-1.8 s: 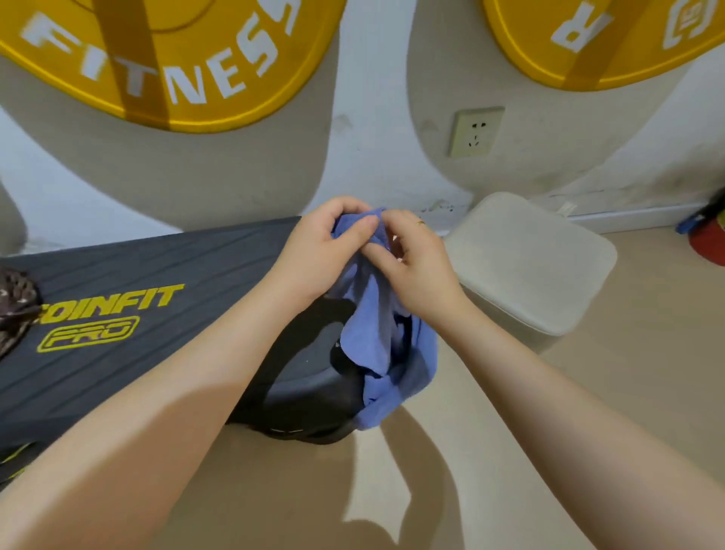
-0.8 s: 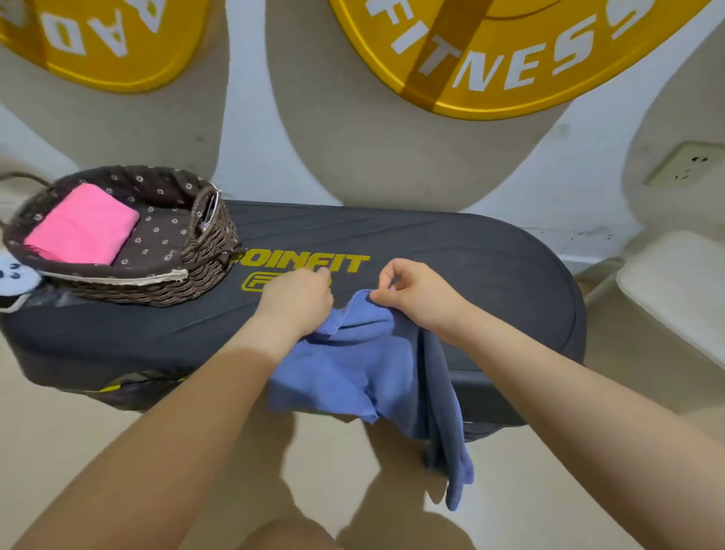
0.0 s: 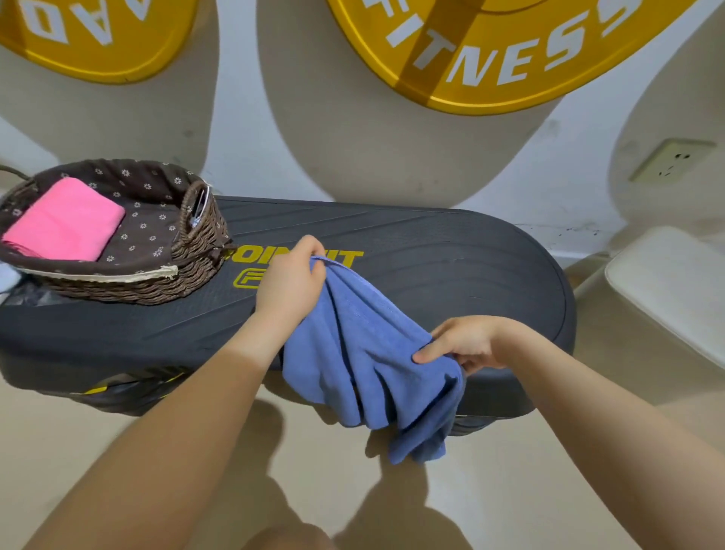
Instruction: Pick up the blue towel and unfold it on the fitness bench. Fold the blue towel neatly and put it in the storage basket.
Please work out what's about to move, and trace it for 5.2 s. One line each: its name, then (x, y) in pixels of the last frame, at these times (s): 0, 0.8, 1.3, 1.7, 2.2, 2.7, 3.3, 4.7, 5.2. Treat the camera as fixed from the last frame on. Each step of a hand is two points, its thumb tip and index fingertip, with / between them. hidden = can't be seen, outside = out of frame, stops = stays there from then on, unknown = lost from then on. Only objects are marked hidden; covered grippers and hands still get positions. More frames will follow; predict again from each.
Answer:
blue towel: (368, 361) (354, 304) (349, 303) (366, 309) (392, 288) (408, 279) (387, 284) (383, 300) (373, 298)
left hand: (311, 257)/(318, 255) (322, 238)/(326, 221) (375, 276)/(370, 247) (376, 273)/(362, 242) (361, 260)/(342, 238) (254, 301)/(230, 300) (203, 341)/(180, 332) (417, 335)/(404, 290) (492, 325)/(490, 305)
right hand: (413, 365)/(409, 367) (402, 256)/(410, 264) (439, 289)/(454, 289) (476, 298)/(474, 303) (497, 236)/(494, 217) (349, 289)/(343, 276) (347, 299)/(332, 284) (461, 310)/(465, 279) (562, 294)/(558, 284)

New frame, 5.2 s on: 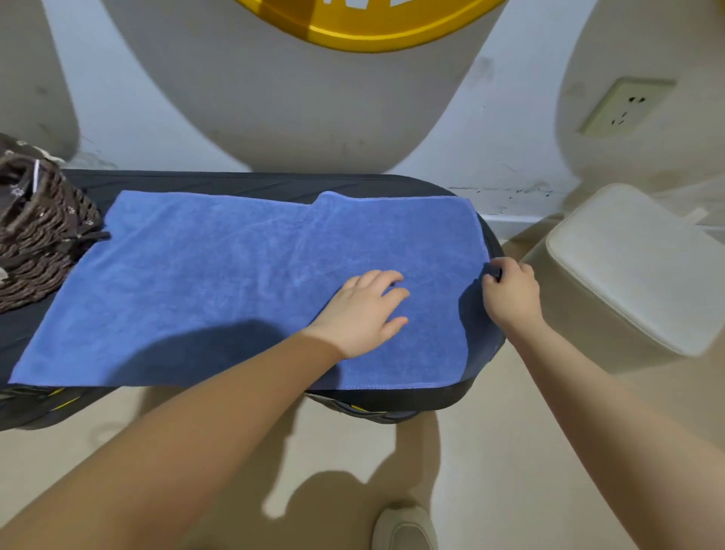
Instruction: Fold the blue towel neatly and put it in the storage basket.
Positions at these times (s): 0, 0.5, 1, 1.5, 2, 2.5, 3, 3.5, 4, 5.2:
blue towel: (272, 289) (302, 281) (280, 270) (225, 284) (187, 303) (198, 304) (201, 297) (195, 291) (212, 280) (227, 316)
left hand: (404, 315)/(406, 291) (470, 316)/(506, 321) (451, 287)/(414, 299) (202, 285)/(188, 260) (49, 323)/(49, 345) (44, 333)/(37, 344) (51, 318)/(42, 324) (66, 314)/(57, 323) (84, 308)/(67, 327) (109, 397)/(94, 399)
right hand: (491, 272)/(490, 259) (472, 225)/(480, 218) (435, 195)/(435, 179) (239, 169)/(214, 163) (123, 187)/(126, 191) (121, 199)/(111, 190) (139, 193)/(159, 180) (278, 227)/(301, 206) (302, 212)/(320, 188) (322, 319)/(340, 323)

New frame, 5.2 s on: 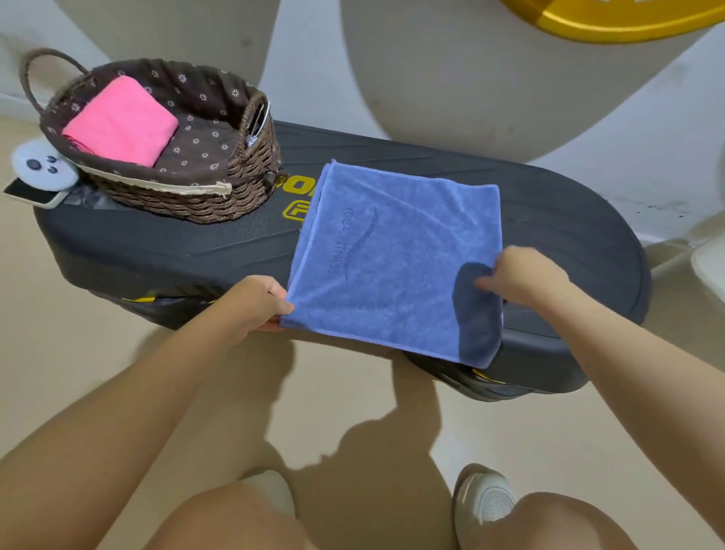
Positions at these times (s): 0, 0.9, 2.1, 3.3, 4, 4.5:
blue towel: (402, 261) (400, 262) (385, 262) (383, 259) (388, 262) (390, 245)
left hand: (289, 308)/(286, 306) (312, 254)/(290, 253) (283, 252)/(279, 260) (267, 300)/(277, 315) (277, 302)/(290, 293) (289, 279)/(299, 253)
right hand: (479, 282)/(502, 288) (316, 225)/(297, 228) (332, 164)/(324, 163) (462, 296)/(497, 290) (461, 341)/(450, 319) (507, 301)/(494, 295)

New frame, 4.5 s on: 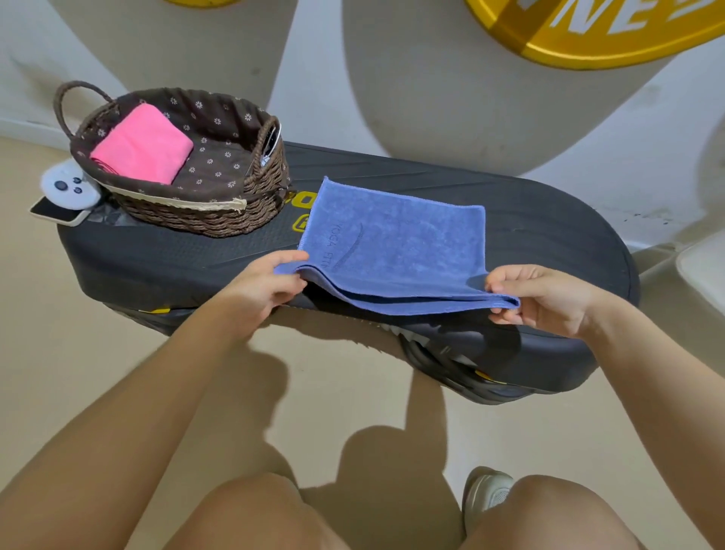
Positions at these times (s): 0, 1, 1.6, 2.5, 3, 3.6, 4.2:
blue towel: (397, 252) (397, 234) (398, 239) (396, 236) (419, 238) (436, 241) (470, 231)
left hand: (303, 286)/(312, 262) (318, 193)/(329, 188) (316, 193)/(312, 210) (380, 237)/(363, 199) (399, 250)/(372, 203) (357, 228)/(336, 243) (452, 224)/(444, 212)
right hand: (505, 297)/(493, 295) (494, 206)/(489, 216) (484, 203)/(484, 212) (437, 232)/(453, 206) (500, 242)/(509, 233) (407, 241)/(416, 211) (446, 200)/(434, 226)

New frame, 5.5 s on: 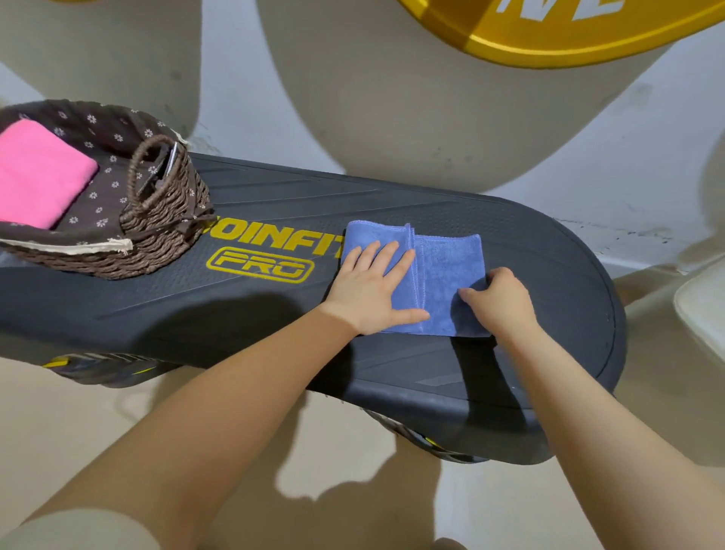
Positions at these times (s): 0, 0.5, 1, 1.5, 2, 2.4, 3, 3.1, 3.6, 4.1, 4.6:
blue towel: (415, 280) (390, 271) (374, 269) (380, 275) (368, 275) (261, 194) outside outside (34, 165) (58, 181) (14, 153)
left hand: (424, 309)/(411, 245) (413, 297)/(410, 242) (357, 265)/(361, 238) (378, 288)/(367, 253) (350, 279)/(355, 248) (271, 242)/(251, 184) outside outside outside outside (39, 174)/(48, 184)
right hand: (461, 288)/(477, 284) (392, 255)/(401, 249) (360, 275)/(356, 266) (352, 308)/(392, 229) (373, 278)/(380, 276) (237, 215)/(260, 205) (12, 128)/(40, 99) outside/(22, 101) (81, 153)/(55, 146) (99, 165)/(121, 149) (57, 152)/(59, 165)

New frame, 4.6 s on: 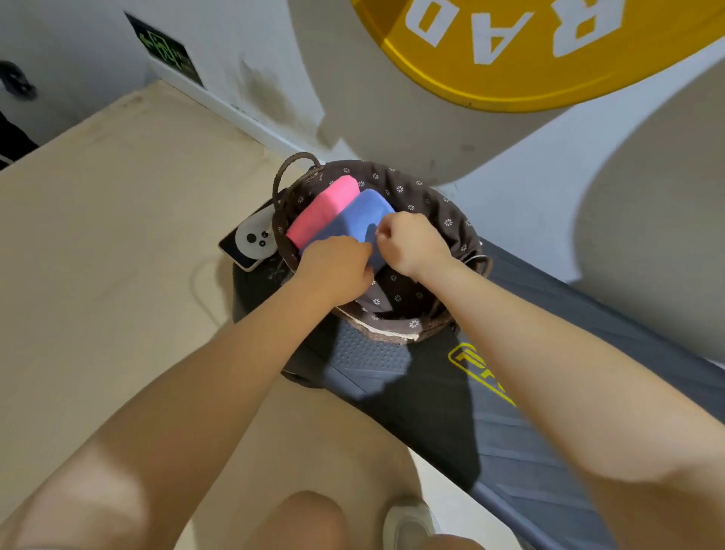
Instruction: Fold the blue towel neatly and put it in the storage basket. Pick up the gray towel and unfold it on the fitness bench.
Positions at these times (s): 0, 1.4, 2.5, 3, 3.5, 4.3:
blue towel: (357, 227) hidden hidden hidden hidden (360, 260)

